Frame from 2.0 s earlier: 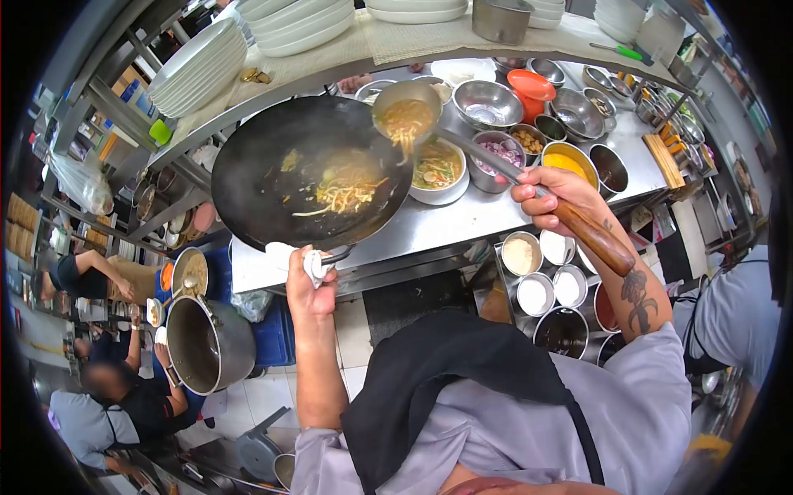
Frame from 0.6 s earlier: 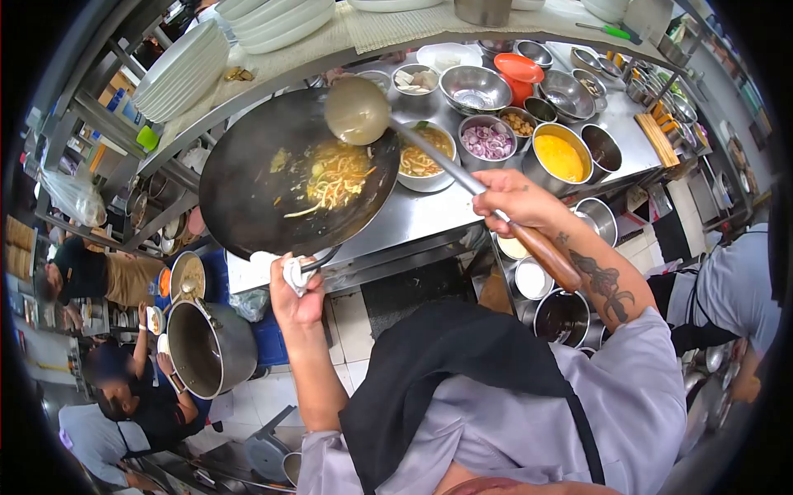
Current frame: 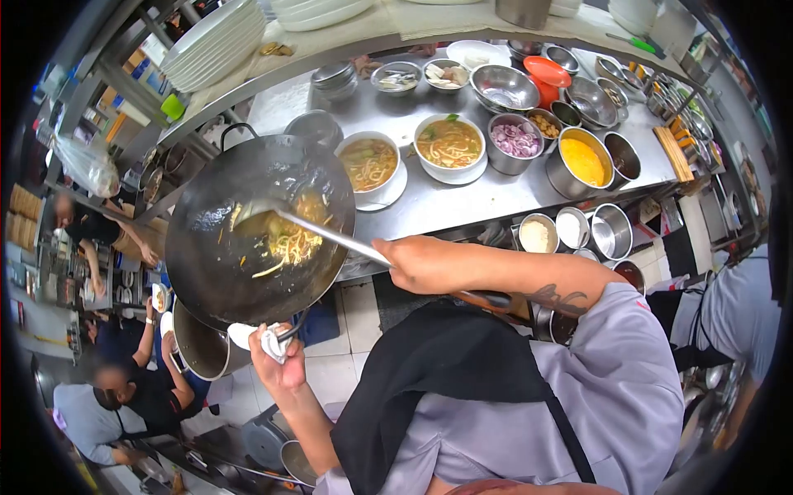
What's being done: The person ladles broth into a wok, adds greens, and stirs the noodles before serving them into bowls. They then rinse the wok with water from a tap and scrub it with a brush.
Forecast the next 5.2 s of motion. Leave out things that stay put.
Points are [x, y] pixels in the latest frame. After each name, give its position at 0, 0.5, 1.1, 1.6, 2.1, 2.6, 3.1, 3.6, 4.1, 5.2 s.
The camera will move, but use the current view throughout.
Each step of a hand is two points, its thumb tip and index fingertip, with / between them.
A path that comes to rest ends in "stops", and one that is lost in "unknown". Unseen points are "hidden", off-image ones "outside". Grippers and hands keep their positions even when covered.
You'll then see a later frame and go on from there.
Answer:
black wok: [259, 228] [222, 281] [224, 281] [231, 283] [237, 268] [243, 264] [246, 260] [238, 269] [241, 275] [242, 255]
steel ladle with wooden handle: [359, 246] [311, 240] [292, 305] [304, 319] [334, 277] [467, 199] [515, 192] [384, 227] [323, 309] [421, 198]
white cloth: [260, 340] [251, 364] [252, 361] [253, 358] [253, 358] [251, 356] [254, 355] [256, 353] stops
left hand: [259, 326]/[264, 320] [249, 354]/[253, 353] [250, 350]/[255, 352] [253, 348]/[258, 348] [250, 345]/[255, 348] [251, 344]/[255, 345] [251, 343]/[255, 341] [254, 343]/[258, 345] [264, 341]/[267, 343] [254, 335]/[259, 335]
right hand: [400, 267]/[384, 240] [351, 265]/[340, 240] [317, 326]/[313, 316] [332, 328]/[324, 330] [366, 294]/[350, 293] [486, 230]/[470, 217] [515, 217]/[512, 205] [419, 267]/[404, 247] [342, 318]/[334, 322] [437, 222]/[442, 215]

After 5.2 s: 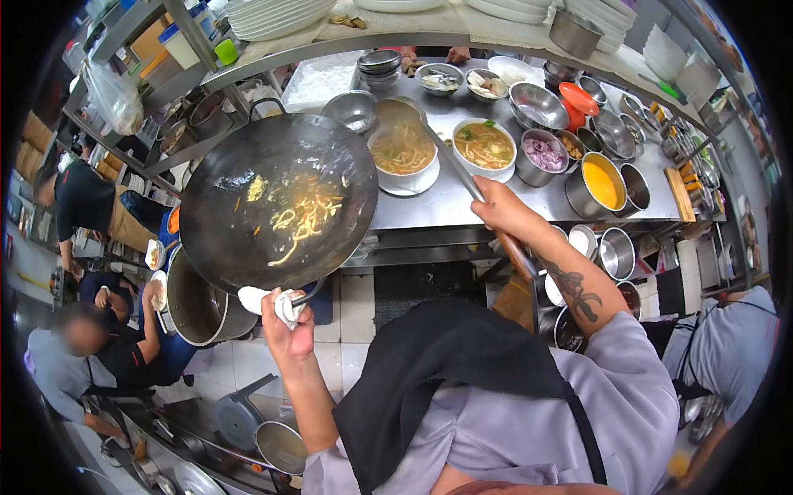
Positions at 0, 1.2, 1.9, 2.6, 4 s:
black wok: [279, 202] [277, 212] [253, 227] [290, 203] [229, 235]
steel ladle with wooden handle: [466, 181] [385, 205] [341, 293] [505, 182] [395, 175]
white cloth: [274, 304] [277, 307] [270, 309] [272, 315] [264, 332]
left hand: [273, 289]/[278, 290] [279, 295]/[284, 297] [280, 301]/[282, 300] [274, 301]/[280, 300] [255, 321]/[265, 318]
right hand: [478, 205]/[482, 200] [406, 230]/[396, 210] [358, 308]/[353, 308] [559, 209]/[522, 206] [454, 197]/[426, 197]

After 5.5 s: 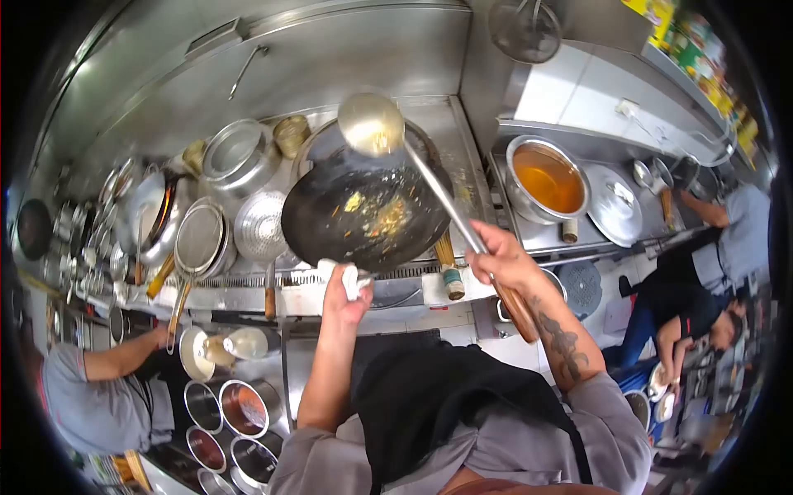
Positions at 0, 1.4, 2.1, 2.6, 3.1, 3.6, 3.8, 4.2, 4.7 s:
black wok: [365, 213] [365, 161] stops
steel ladle with wooden handle: [447, 205] [309, 127] [295, 116] [254, 159] [315, 142] [412, 128] [401, 105] [312, 107] [285, 122]
white cloth: [343, 276] [288, 267] [296, 279] [288, 275] stops
left hand: [349, 264]/[352, 266] [316, 268]/[303, 265] [314, 298]/[295, 288] [309, 286]/[287, 278] [281, 163]/[285, 162] [343, 124]/[347, 126] [343, 128]/[350, 137] [339, 177]/[337, 178] [297, 216]/[291, 209]
right hand: [470, 259]/[459, 225] [299, 139]/[303, 142] [284, 133]/[288, 135] [241, 162]/[241, 163] [307, 133]/[301, 140] [424, 140]/[419, 137] [419, 129]/[415, 111] [311, 122]/[314, 114] [273, 137]/[278, 138]

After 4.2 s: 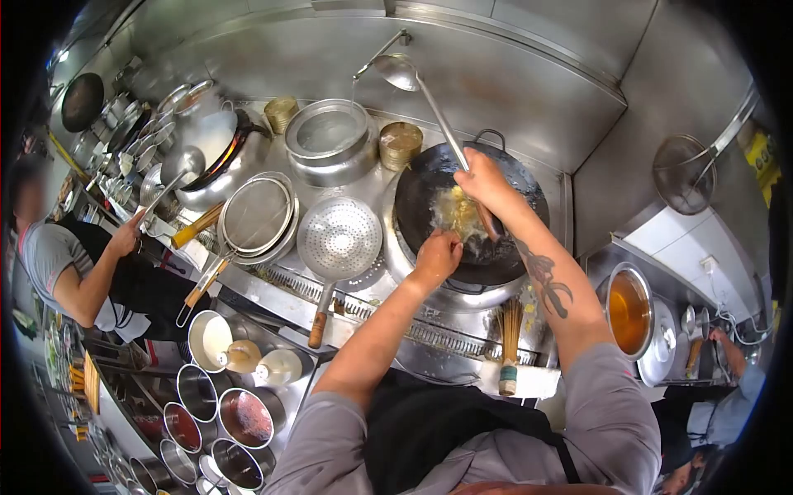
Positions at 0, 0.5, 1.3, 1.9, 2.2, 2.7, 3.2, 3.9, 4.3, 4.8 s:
steel ladle with wooden handle: [449, 136] [405, 132] [415, 170] [530, 257] [515, 283] [500, 276] [500, 276] [500, 276] [498, 264] [476, 189]
left hand: [460, 245]/[457, 244] [390, 259]/[384, 247] [376, 189]/[377, 192] [469, 194]/[470, 200] [478, 236]/[469, 234] [483, 256]/[479, 250] [483, 255]/[480, 249] [483, 277]/[478, 273] [481, 276]/[478, 270] [398, 274]/[389, 257]
right hand: [461, 171]/[465, 162] [397, 155]/[401, 158] [430, 174]/[411, 177] [546, 314]/[540, 303] [531, 322]/[529, 323] [575, 434]/[581, 397] [571, 467]/[553, 458] [567, 331]/[568, 307] [524, 307]/[520, 314] [485, 239]/[487, 239]

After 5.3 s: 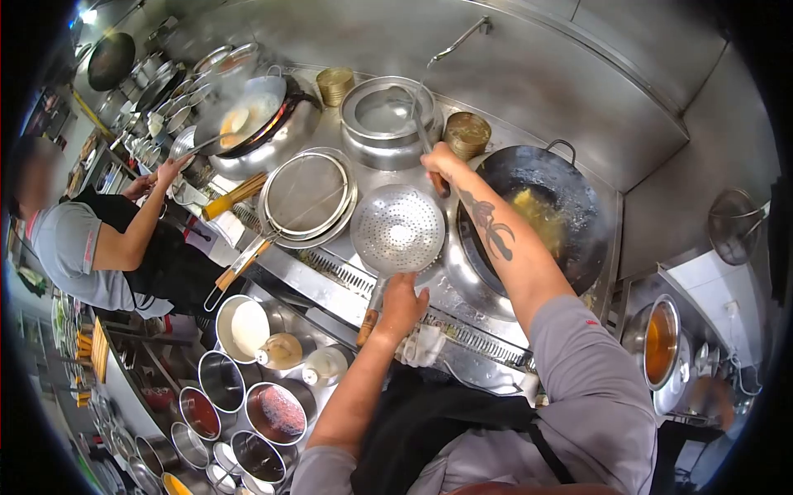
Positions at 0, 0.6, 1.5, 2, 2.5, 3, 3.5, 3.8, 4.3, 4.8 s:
steel ladle with wooden handle: [421, 132] [524, 175] [596, 304] [494, 280] [496, 289] [494, 270] [499, 265] [478, 273] [470, 316] [540, 298]
bamboo wok brush: [551, 367] [551, 367] [551, 367] [555, 361] [608, 330] [542, 269] [556, 249] [570, 212] [562, 230] [643, 259]
left hand: [426, 290]/[417, 275] [462, 182]/[461, 183] [562, 238]/[563, 242] [541, 270]/[537, 277] [460, 325]/[456, 315] [454, 286]/[455, 272] [468, 271]/[470, 266] [438, 295]/[428, 291] [441, 360]/[432, 356] [504, 359]/[505, 343]
right hand: [424, 160]/[425, 165] [568, 198]/[549, 198] [601, 349]/[599, 341] [555, 380]/[565, 378] [614, 368]/[604, 358] [570, 301]/[572, 293] [575, 283]/[579, 274] [587, 247]/[594, 230] [589, 260]/[591, 244] [643, 296]/[643, 288]

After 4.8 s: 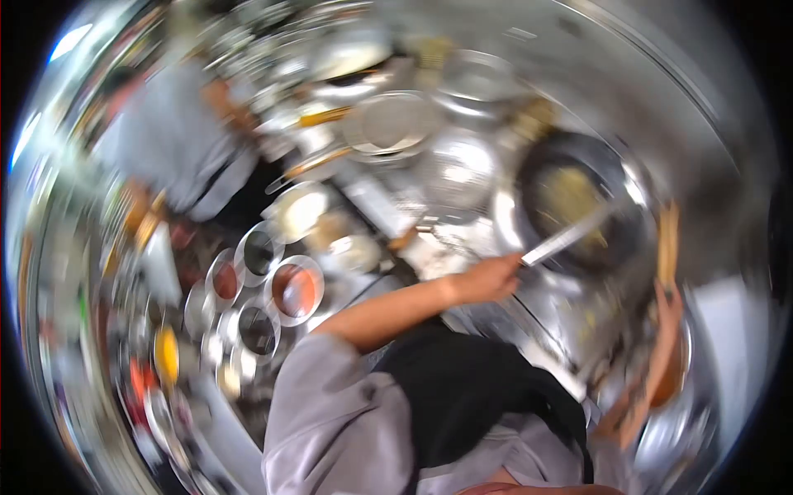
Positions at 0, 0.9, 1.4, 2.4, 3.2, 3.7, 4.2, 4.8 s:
steel ladle with wooden handle: [558, 241] [612, 332] hidden hidden hidden [610, 330] stops
bamboo wok brush: [667, 251] [629, 352] [566, 341] hidden [464, 396] [565, 337] [587, 344] [618, 226]
left hand: [512, 282]/[516, 268] [575, 364]/[575, 356] [495, 341]/[498, 332] [327, 347]/[334, 343] [429, 308]/[435, 299] [549, 287]/[554, 261] [571, 272]/[560, 272] [565, 265]/[555, 265]
right hand: [659, 282]/[661, 279] [619, 375]/[615, 373] [552, 361]/[558, 346] [141, 440]/[119, 427] [482, 356]/[481, 312] [542, 372]/[564, 363] [590, 369]/[580, 363] [631, 278]/[643, 255]

